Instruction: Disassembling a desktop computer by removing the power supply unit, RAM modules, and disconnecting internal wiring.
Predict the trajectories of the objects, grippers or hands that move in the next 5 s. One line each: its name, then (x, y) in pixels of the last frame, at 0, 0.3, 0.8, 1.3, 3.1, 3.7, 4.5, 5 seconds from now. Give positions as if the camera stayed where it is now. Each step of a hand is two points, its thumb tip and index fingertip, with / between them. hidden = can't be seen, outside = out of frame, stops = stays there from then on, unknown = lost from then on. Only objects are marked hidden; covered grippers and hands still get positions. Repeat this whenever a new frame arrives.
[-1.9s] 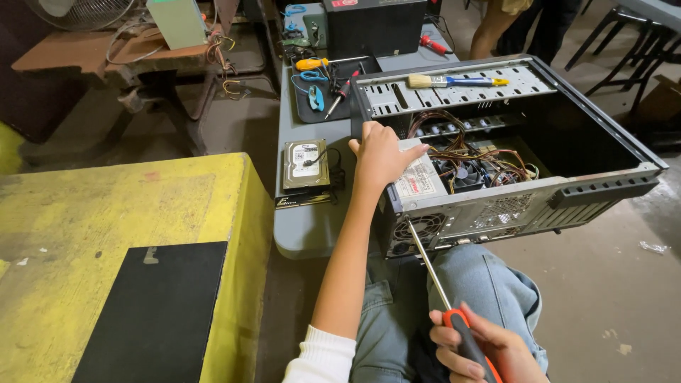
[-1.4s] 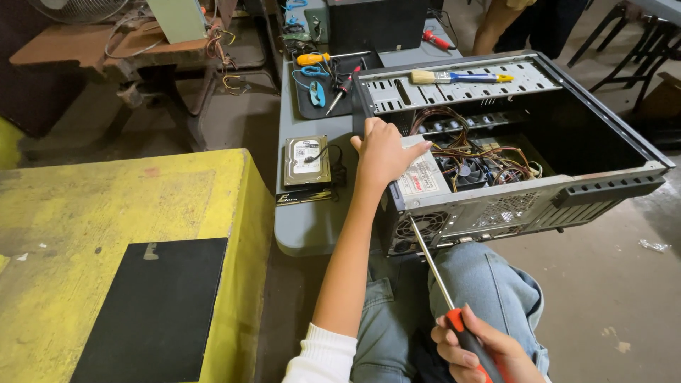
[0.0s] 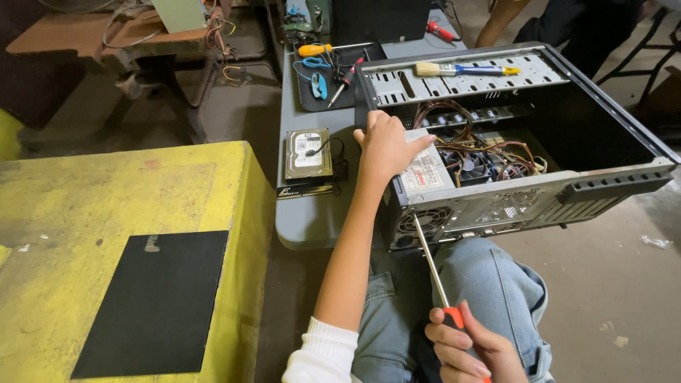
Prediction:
orange and black screwdriver: (448, 309) (445, 309) (449, 311) (451, 311) hidden outside outside hidden
open desktop computer case: (511, 138) (511, 138) (511, 138) (511, 138) (508, 105) (499, 116) (507, 108) (505, 112)
bundle of power supply cables with connectors: (487, 150) (487, 150) (487, 150) (487, 150) (487, 150) (487, 150) (493, 159) (476, 181)
left hand: (435, 136)/(399, 149) (434, 137)/(399, 147) (435, 136)/(399, 148) (433, 135)/(400, 147) (429, 182)/(418, 174) (402, 182)/(392, 178) (469, 126)/(474, 129) (457, 139)/(465, 144)

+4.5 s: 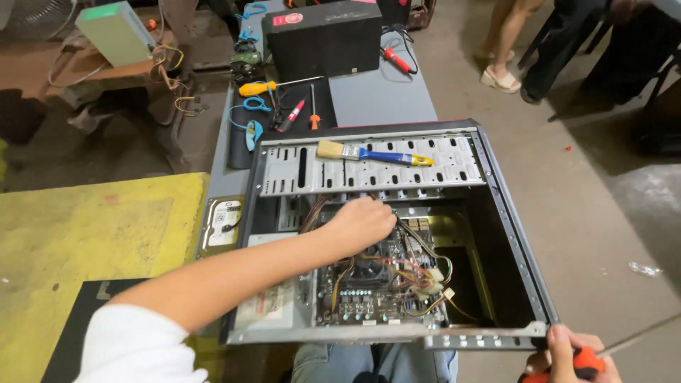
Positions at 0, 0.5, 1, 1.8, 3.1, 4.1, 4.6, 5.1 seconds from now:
orange and black screwdriver: (598, 357) hidden hidden (602, 352) outside (168, 279) (216, 282) (246, 268)
open desktop computer case: (383, 236) (389, 231) (395, 226) (401, 235) (361, 242) (380, 228) (375, 233) (375, 233)
left hand: (372, 223)/(375, 228) (377, 218)/(385, 224) (374, 221)/(387, 223) (373, 212)/(388, 209) (280, 355)/(278, 359) (185, 332)/(169, 311) (219, 315)/(210, 301) (245, 295)/(241, 283)

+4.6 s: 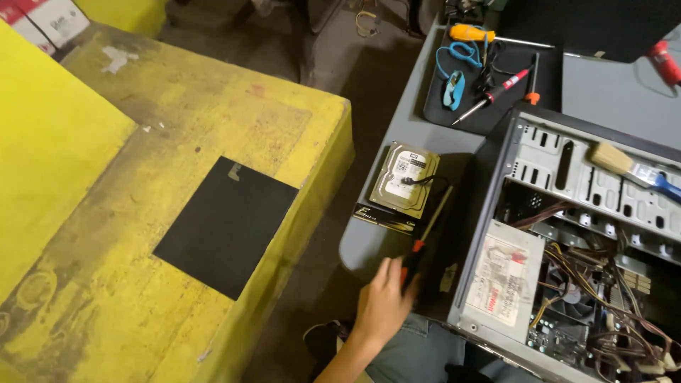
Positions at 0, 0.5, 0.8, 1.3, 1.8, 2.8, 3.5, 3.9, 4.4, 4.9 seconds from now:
orange and black screwdriver: (421, 243) (437, 237) hidden hidden hidden hidden hidden hidden hidden hidden
bundle of power supply cables with connectors: (606, 298) (606, 298) (606, 298) (592, 310) (624, 280) (639, 277) (629, 251) (625, 224) (634, 218) (641, 225)
left hand: (418, 277)/(406, 257) (432, 264)/(422, 247) (423, 269)/(423, 256) (400, 262)/(403, 264) (482, 250)/(502, 227) (651, 317)/outside (679, 267)/(663, 227) (661, 229)/(627, 211) outside/(637, 238) outside/(657, 240)

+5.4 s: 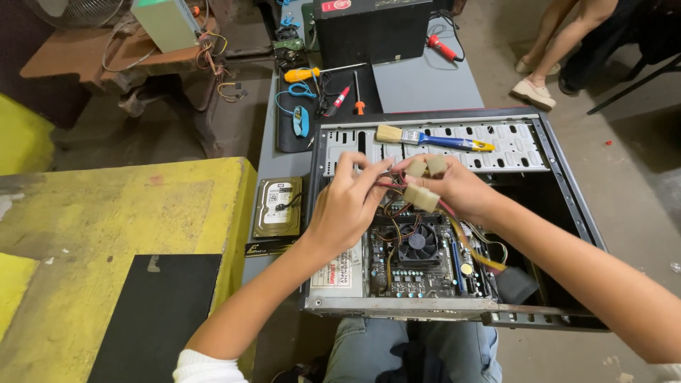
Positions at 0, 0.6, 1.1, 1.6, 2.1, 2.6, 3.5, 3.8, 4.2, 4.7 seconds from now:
bundle of power supply cables with connectors: (402, 179) (410, 176) (400, 197) (393, 194) (387, 187) (405, 179) (417, 167) (420, 170) (410, 165) (410, 174)
left hand: (384, 181)/(388, 168) (389, 190)/(389, 187) (383, 224)/(385, 225) (366, 231)/(363, 240) (360, 219)/(356, 223) (406, 213)/(403, 213) (456, 264)/(453, 258) (448, 211)/(418, 149) (414, 179)/(406, 175) (409, 175)/(408, 167)
right hand: (405, 183)/(391, 171) (413, 168)/(400, 172) (417, 187)/(403, 185) (421, 187)/(417, 181) (429, 173)/(424, 168) (416, 138)/(418, 158) (444, 141)/(430, 142) (442, 152)/(422, 147) (434, 159)/(425, 149) (409, 180)/(405, 169)

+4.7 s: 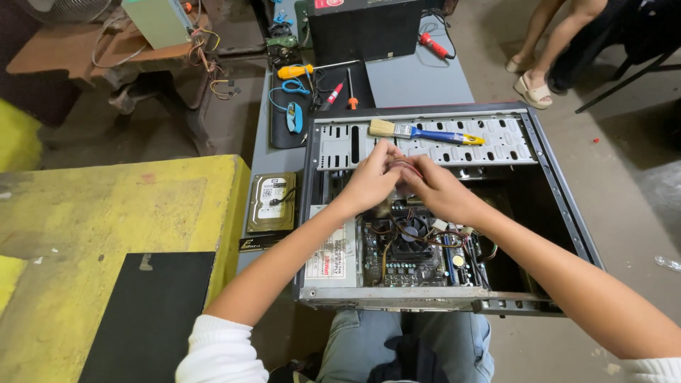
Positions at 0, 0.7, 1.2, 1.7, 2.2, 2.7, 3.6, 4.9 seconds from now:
bundle of power supply cables with connectors: (402, 168) (406, 173) (410, 177) (413, 181) (412, 190) (424, 185) (424, 181) (416, 188)
left hand: (401, 170)/(401, 162) (412, 180)/(402, 168) (417, 187)/(392, 184) (426, 203)/(403, 180) (405, 207)/(403, 191) (403, 199)/(402, 192) (417, 186)/(406, 186) (392, 196)/(405, 194)
right hand: (401, 174)/(397, 164) (424, 164)/(402, 171) (422, 162)/(402, 164) (428, 159)/(414, 159) (419, 176)/(414, 179) (419, 187)/(423, 179) (420, 186)/(417, 182) (423, 197)/(423, 187)

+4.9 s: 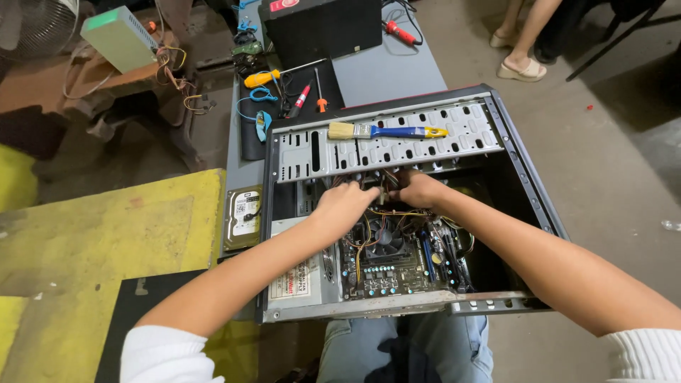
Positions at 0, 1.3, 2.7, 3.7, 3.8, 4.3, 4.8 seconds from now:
left hand: (358, 202)/(372, 198) (363, 197)/(369, 189) (369, 194)/(372, 187) (360, 219)/(368, 207) (362, 216)/(370, 202) (356, 221)/(376, 189) (368, 204)/(380, 187)

